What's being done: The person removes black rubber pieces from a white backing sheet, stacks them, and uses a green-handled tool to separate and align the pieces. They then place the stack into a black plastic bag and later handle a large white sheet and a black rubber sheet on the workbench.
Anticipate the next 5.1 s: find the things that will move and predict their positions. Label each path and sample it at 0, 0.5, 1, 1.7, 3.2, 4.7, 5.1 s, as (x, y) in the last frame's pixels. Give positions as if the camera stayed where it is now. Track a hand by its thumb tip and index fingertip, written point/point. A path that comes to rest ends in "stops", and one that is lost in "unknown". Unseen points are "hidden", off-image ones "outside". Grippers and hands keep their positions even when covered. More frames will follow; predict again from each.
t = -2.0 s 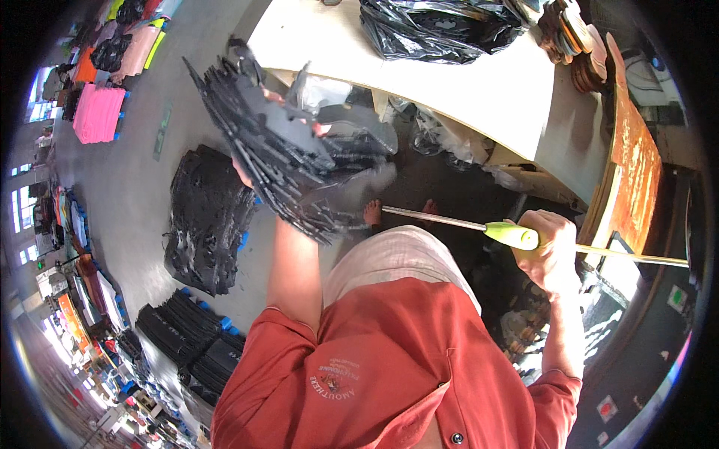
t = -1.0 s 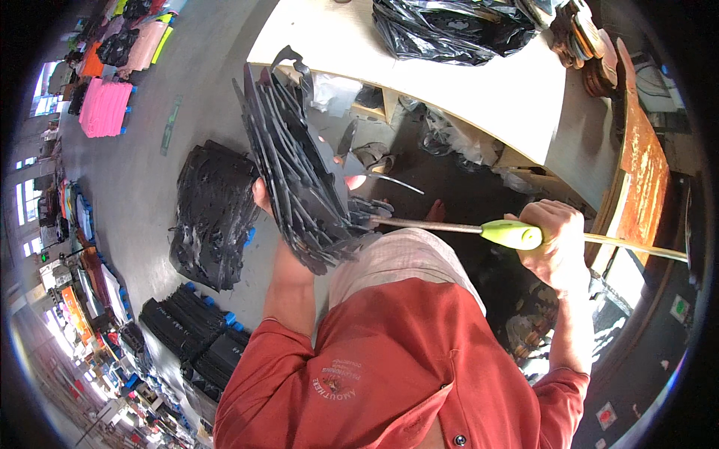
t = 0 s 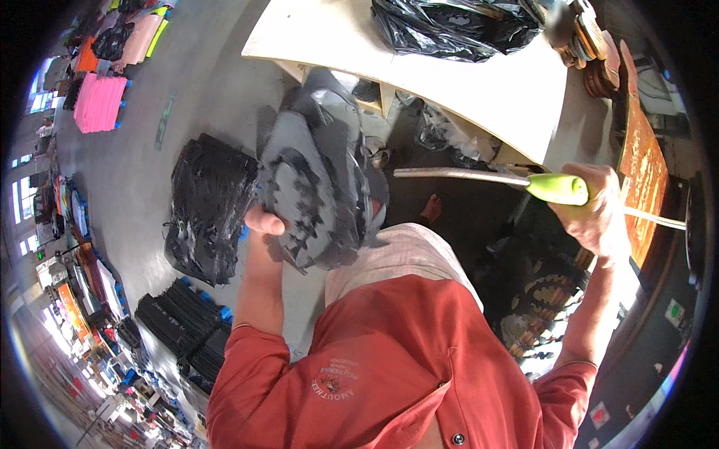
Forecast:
stack of black rubber cut pieces: (317, 180) (384, 255) (394, 259) (395, 257) (312, 135) (353, 171) (397, 249)
green-handled air blow gun: (554, 187) (548, 178) (521, 197) (517, 205) (525, 228) (571, 187) (560, 182)
left hand: (269, 229)/(301, 178) (343, 297)/(368, 258) (352, 310)/(377, 269) (352, 304)/(380, 252) (246, 143)/(290, 92) (311, 220)/(345, 169) (362, 286)/(383, 240)
right hand: (552, 190)/(565, 192) (567, 196)/(564, 158) (541, 211)/(535, 189) (540, 212)/(538, 196) (525, 219)/(539, 225) (556, 192)/(560, 182) (570, 195)/(569, 178)

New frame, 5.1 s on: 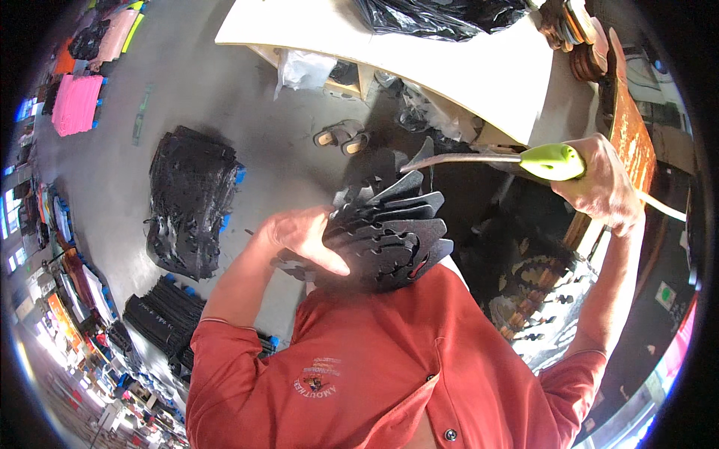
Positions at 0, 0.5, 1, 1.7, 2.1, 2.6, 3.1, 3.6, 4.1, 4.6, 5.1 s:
stack of black rubber cut pieces: (380, 233) (386, 230) (374, 220) (391, 223) (379, 222) (416, 143) (443, 144) (360, 68) (277, 102) (351, 80) (421, 58)
green-handled air blow gun: (549, 162) (526, 170) (578, 153) (576, 165) stops
left hand: (344, 274)/(364, 224) (347, 282)/(369, 237) (334, 272)/(362, 225) (337, 272)/(381, 222) (337, 247)/(371, 196) (389, 142)/(409, 125) (436, 105)/(451, 94) (340, 106)/(374, 77) (279, 143)/(337, 102) (311, 83)/(369, 66) (403, 64)/(444, 43)
right hand: (560, 175)/(559, 158) (540, 177)/(534, 150) (558, 163)/(556, 146) (449, 179)/(433, 184) (458, 211)/(437, 190) (415, 172)/(428, 133) (472, 148)/(471, 115) (340, 123)/(405, 44) (288, 211)/(310, 81) (448, 265)/(456, 148) (489, 123)/(474, 95)

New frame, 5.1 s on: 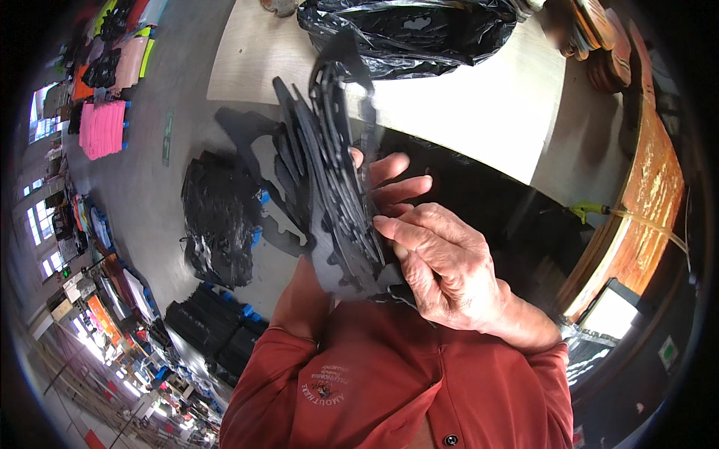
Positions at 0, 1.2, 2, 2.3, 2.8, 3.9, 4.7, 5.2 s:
stack of black rubber cut pieces: (331, 185) (283, 199) (266, 227) (270, 224) (282, 215) (323, 222) (352, 235) (363, 247)
green-handled air blow gun: (586, 210) (566, 214) (460, 286) (480, 273) (480, 258) (494, 235) (510, 226) (563, 189)
left hand: (326, 179)/(366, 147) (257, 200)/(280, 160) (244, 237)/(259, 204) (250, 235)/(268, 198) (248, 242)/(279, 192) (301, 235)/(303, 214) (343, 253)/(347, 202) (335, 279)/(359, 221)
right hand: (405, 251)/(386, 225) (557, 234)/(556, 214) (453, 311)/(455, 282) (467, 300)/(473, 272) (470, 294)/(468, 256) (486, 263)/(482, 230) (502, 251)/(501, 217) (549, 230)/(567, 196)

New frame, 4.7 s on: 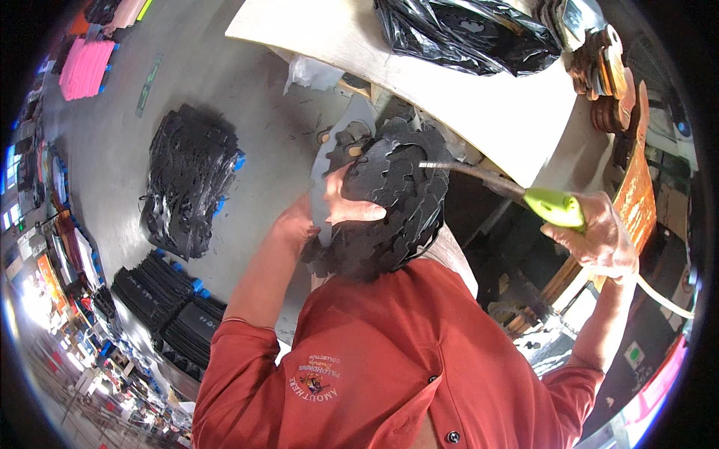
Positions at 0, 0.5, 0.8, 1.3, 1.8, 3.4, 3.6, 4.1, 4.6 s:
stack of black rubber cut pieces: (388, 200) (408, 211) (406, 209) (385, 204) (391, 216) (445, 175) (463, 153) (534, 105) (544, 126)
green-handled air blow gun: (553, 208) (581, 191) (573, 210) (561, 207) (479, 241) (508, 215) (555, 223) stops
left hand: (382, 216)/(381, 166) (380, 241)/(399, 186) (377, 235)/(388, 187) (363, 235)/(374, 199) (361, 244)/(379, 196) (433, 204)/(436, 155) (451, 168)/(448, 129) (540, 118)/(519, 85) (571, 118)/(548, 98)
right hand: (545, 227)/(543, 200) (571, 219)/(581, 198) (567, 236)/(579, 213) (550, 228)/(550, 214) (476, 262)/(479, 254) (507, 231)/(520, 230) (501, 220)/(505, 172) (520, 155)/(506, 131) (531, 160)/(519, 149)

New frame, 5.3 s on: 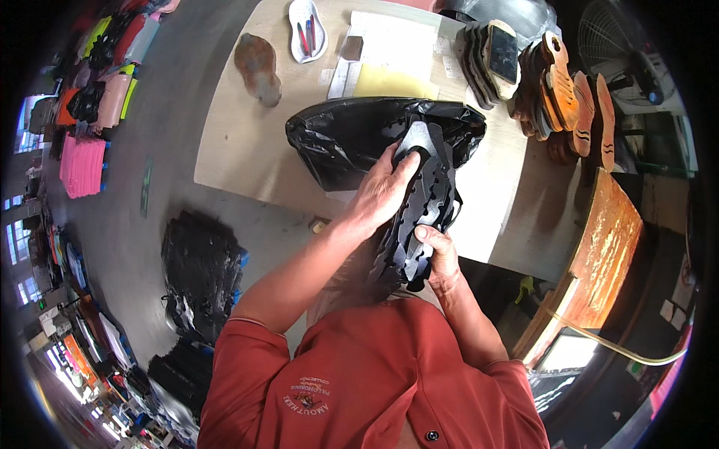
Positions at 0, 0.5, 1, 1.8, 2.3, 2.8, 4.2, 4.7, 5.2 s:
stack of black rubber cut pieces: (418, 208) (408, 193) (401, 190) (410, 137) (414, 137) (437, 124) hidden hidden hidden
black plastic bag: (359, 135) (368, 138) (370, 146) (367, 148) (369, 149) (366, 150) (345, 127) (380, 131) (388, 106)
left hand: (413, 148)/(411, 146) (341, 113)/(325, 86) (337, 131)/(335, 125) (312, 168)/(309, 158) (300, 150)/(304, 145) (372, 199)/(375, 180) (210, 121)/(213, 102) (257, 120)/(266, 110) (223, 191)/(271, 160)
right hand: (414, 232)/(406, 220) (408, 211)/(399, 206) (418, 182)/(408, 174) (443, 128)/(433, 121) (422, 135)/(424, 130) (412, 135)/(419, 135) (500, 103)/(490, 95) (495, 137)/(497, 134) (451, 199)/(449, 191)

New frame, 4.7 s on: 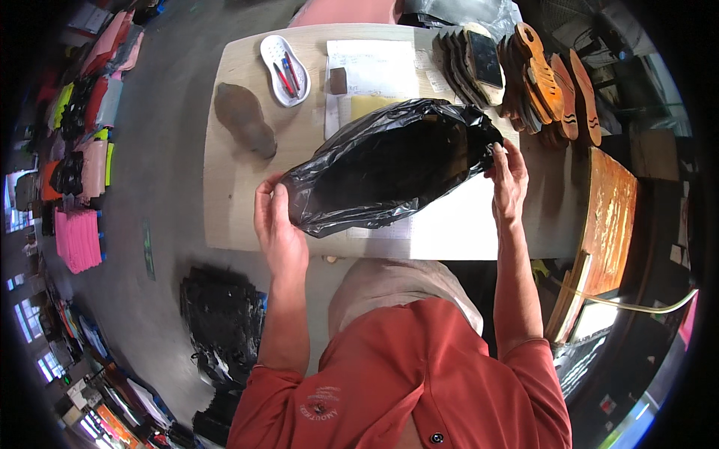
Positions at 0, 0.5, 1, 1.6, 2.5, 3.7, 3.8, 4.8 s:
black plastic bag: (388, 165) (390, 139) (390, 139) (390, 139) (390, 139) hidden hidden hidden
black rubber sheet with cutouts: (575, 365) (575, 365) (575, 365) (575, 365) (553, 392) (519, 396) (509, 398) outside
left hand: (274, 188)/(279, 174) (368, 341)/(390, 296) (593, 425)/(596, 416) (593, 434)/(591, 434) (581, 336)/(594, 321) (576, 348)/(573, 345) (564, 361)/(561, 359) outside
right hand: (496, 149)/(495, 143) (468, 217)/(464, 209) (532, 327)/(528, 324) (533, 368)/(534, 365) (513, 431)/(516, 442) (465, 439)/(464, 434) (456, 431)/(457, 427) (318, 436)/(313, 432)

